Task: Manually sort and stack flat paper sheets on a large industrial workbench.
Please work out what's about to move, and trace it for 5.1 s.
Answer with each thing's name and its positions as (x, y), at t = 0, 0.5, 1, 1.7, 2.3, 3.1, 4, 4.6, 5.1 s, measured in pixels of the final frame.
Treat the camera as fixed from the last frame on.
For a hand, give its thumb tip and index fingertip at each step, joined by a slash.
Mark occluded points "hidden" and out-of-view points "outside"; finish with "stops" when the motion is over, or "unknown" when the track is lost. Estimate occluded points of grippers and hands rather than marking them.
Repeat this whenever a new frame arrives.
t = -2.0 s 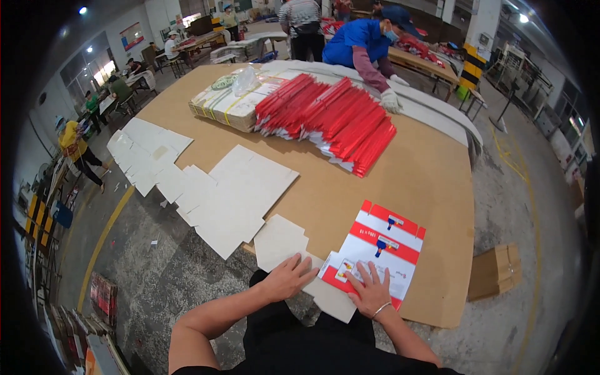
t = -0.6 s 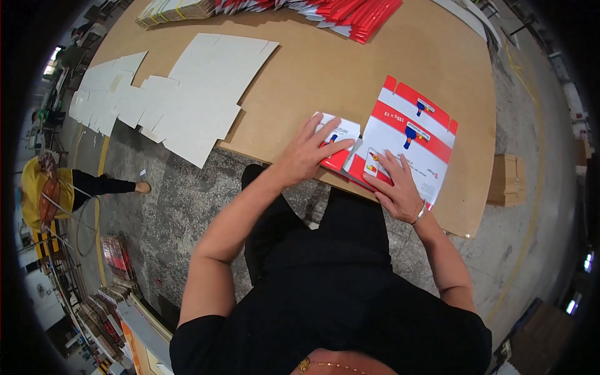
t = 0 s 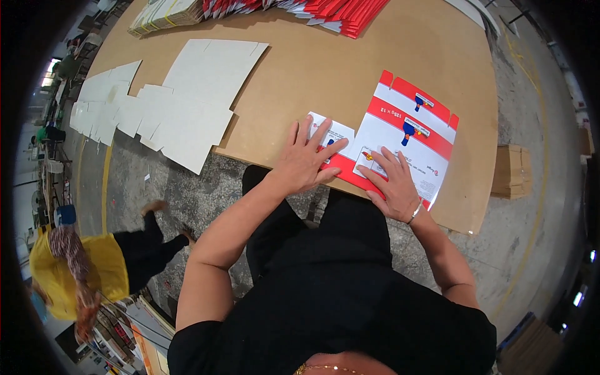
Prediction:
red and white carton blank: (392, 145) (402, 135) (444, 97) (378, 12) (369, 4) (369, 4) hidden hidden hidden
red and white carton blank: (192, 101) (192, 101) (192, 101) (192, 101) (192, 101) (192, 101) (293, 123) (362, 141) (377, 150)
left hand: (335, 166)/(344, 141) (348, 147)/(354, 121) (301, 133)/(303, 108) (297, 134)/(300, 111) (297, 132)/(299, 110) (301, 154)/(305, 127) (339, 196)/(338, 184) (367, 179)/(367, 167) (352, 189)/(371, 174)
right hand: (370, 191)/(359, 171) (370, 191)/(360, 168) (473, 140)/(477, 125) (374, 15)/(376, 29) (368, 115)/(363, 115) (359, 179)/(358, 152) (358, 185)/(353, 162) (431, 202)/(448, 187) (385, 194)/(384, 183)

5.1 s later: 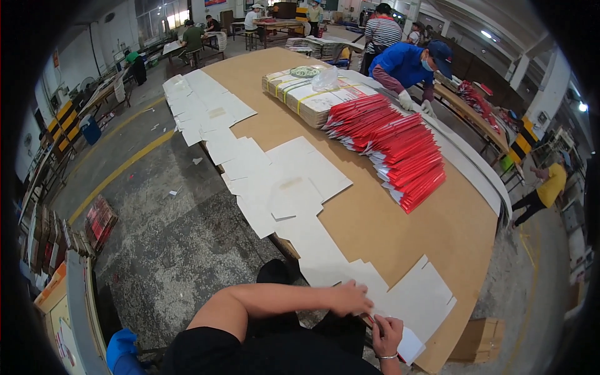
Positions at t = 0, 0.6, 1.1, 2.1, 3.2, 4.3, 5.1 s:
red and white carton blank: (382, 292) (384, 313) (378, 275) (393, 284) (394, 284) (442, 274) (429, 200)
left hand: (351, 314)/(369, 309) (375, 342)/(389, 332) (335, 323)/(339, 299) (321, 281)/(331, 272) (344, 281)/(359, 269) (336, 257)/(344, 240) (332, 257)/(342, 242)
right hand: (374, 325)/(378, 317) (388, 340)/(374, 341) (376, 317)/(379, 295) (371, 318)/(380, 298) (361, 315)/(355, 300) (453, 308)/(464, 295) (421, 204)/(425, 201)

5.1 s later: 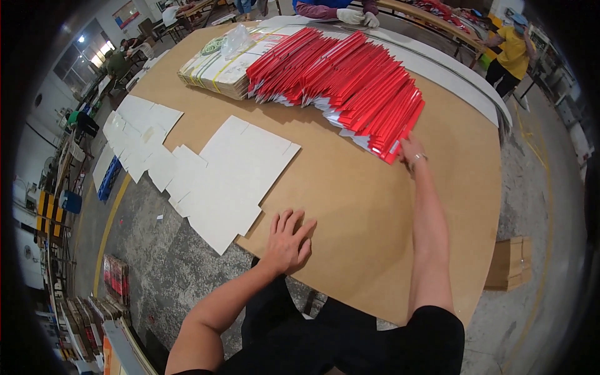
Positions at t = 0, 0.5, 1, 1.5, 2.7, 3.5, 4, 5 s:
red and white carton blank: (225, 180) (225, 180) (223, 195) (234, 200) (388, 274) (399, 256) (376, 264) (390, 267)
left hand: (306, 242)/(310, 222) (303, 237)/(300, 210) (260, 228)/(258, 226) (285, 251)/(286, 245) (372, 283)/(384, 268) (375, 321)/(394, 298) (319, 280)/(334, 258) (306, 246)/(300, 221)
right hand: (399, 136)/(404, 130) (398, 210)/(398, 200) (386, 265)/(386, 254) (335, 290)/(340, 267) (394, 305)/(393, 297) (411, 299)/(417, 284) (369, 293)/(372, 271) (382, 300)/(389, 279)

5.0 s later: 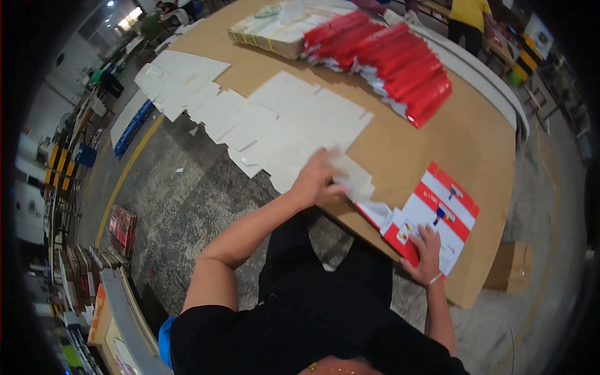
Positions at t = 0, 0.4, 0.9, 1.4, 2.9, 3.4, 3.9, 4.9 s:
red and white carton blank: (417, 220) (419, 223) (416, 223) (425, 222) (460, 200) (447, 124) (437, 113) (437, 113)
red and white carton blank: (298, 136) (298, 136) (298, 136) (298, 136) (298, 136) (298, 136) (298, 136) (385, 214)
left hand: (343, 193)/(342, 167) (346, 186)/(335, 162) (333, 180)/(341, 179) (368, 229)/(386, 213) (369, 211)/(375, 190) (369, 209)/(379, 192) (373, 204)/(379, 185) (378, 242)/(384, 229)
right hand: (402, 260)/(412, 238) (399, 265)/(407, 243) (399, 264)/(405, 242) (397, 262)/(386, 248) (480, 238)/(491, 221) (443, 127)/(448, 122) (431, 131)/(433, 123) (431, 280)/(436, 267)

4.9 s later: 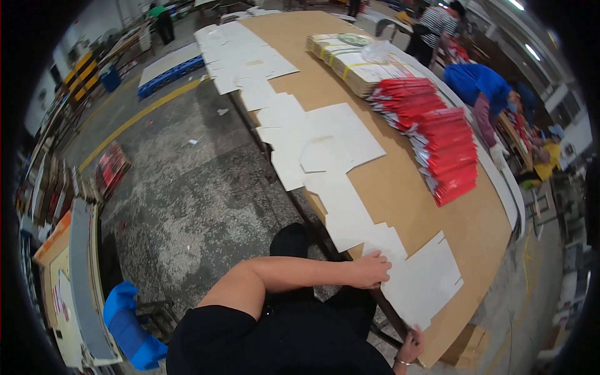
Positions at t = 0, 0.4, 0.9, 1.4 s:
red and white carton blank: (394, 267) (405, 278) (405, 277) (405, 287)
left hand: (373, 289)/(383, 279) (378, 302)/(396, 295) (381, 298)/(399, 293) (374, 318)/(397, 306)
right hand: (404, 335)/(412, 326) (401, 313)/(413, 302) (384, 318)/(392, 306) (403, 308)/(418, 300)

